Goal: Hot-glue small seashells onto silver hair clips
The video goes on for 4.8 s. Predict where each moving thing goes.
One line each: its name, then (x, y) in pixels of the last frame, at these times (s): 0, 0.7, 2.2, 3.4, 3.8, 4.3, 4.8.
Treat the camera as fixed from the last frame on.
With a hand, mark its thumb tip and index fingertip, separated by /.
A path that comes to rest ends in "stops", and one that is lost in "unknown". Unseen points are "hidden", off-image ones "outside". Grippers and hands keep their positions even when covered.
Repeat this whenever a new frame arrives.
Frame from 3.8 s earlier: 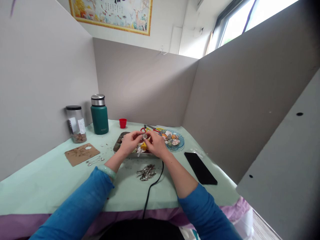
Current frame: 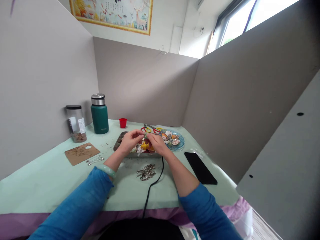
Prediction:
right hand: (148, 134)/(147, 143) (147, 135)/(147, 143) (148, 133)/(147, 143) (148, 133)/(146, 142) (149, 132)/(146, 140) (150, 132)/(148, 141) (150, 139)/(145, 133)

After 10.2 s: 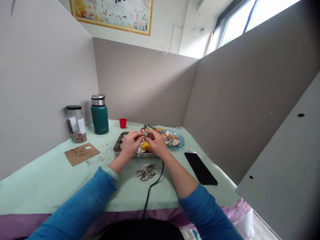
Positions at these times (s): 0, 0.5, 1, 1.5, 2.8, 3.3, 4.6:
gray-green seashell on a hair clip: (146, 135) (146, 134) (143, 135) (143, 137) (143, 135) (144, 137) (173, 140)
right hand: (146, 138)/(146, 132) (148, 138)/(145, 132) (145, 140)/(145, 133) (145, 140)/(144, 134) (147, 136)/(146, 133) (145, 141)/(143, 133) (174, 141)/(175, 140)

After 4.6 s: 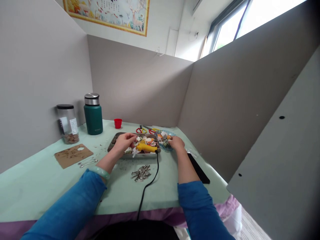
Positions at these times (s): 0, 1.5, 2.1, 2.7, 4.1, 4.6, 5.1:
yellow hot glue gun: (145, 147) (145, 147) (145, 147) (142, 146) (152, 128) (143, 142) (138, 147)
small pale seashell: hidden (129, 135) (136, 137) (135, 137) (133, 135) stops
left hand: (139, 137)/(137, 138) (131, 134)/(131, 131) (135, 137)/(138, 134) (135, 136)/(136, 133) (133, 135)/(131, 132) (131, 133)/(131, 130) (130, 132)/(130, 130)
right hand: (169, 142)/(170, 140) (160, 133)/(159, 135) (145, 142)/(145, 142) (143, 149)/(145, 145) (148, 134)/(149, 136) (143, 147)/(146, 140) (141, 149)/(139, 151)

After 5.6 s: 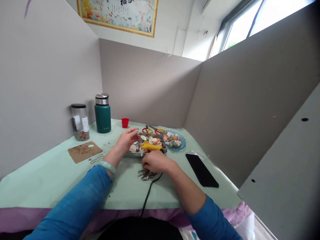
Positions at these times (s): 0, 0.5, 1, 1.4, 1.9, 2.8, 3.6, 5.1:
small pale seashell: (138, 133) (138, 133) (139, 133) (139, 133) (139, 133) (144, 134) stops
silver hair clip: (143, 167) (142, 163) (143, 154) (145, 151) (144, 150) (145, 130) (147, 133) (147, 133)
left hand: (139, 131)/(138, 129) (139, 131)/(139, 129) (140, 131)/(140, 130) (141, 132)/(141, 130) (141, 132)/(141, 130) (144, 135)/(146, 130) stops
right hand: (146, 165)/(145, 168) (145, 163)/(144, 165) (145, 155)/(145, 157) (147, 151)/(146, 151) (147, 151)/(146, 151) (148, 130)/(148, 129) (149, 137)/(147, 137) (149, 138)/(147, 137)

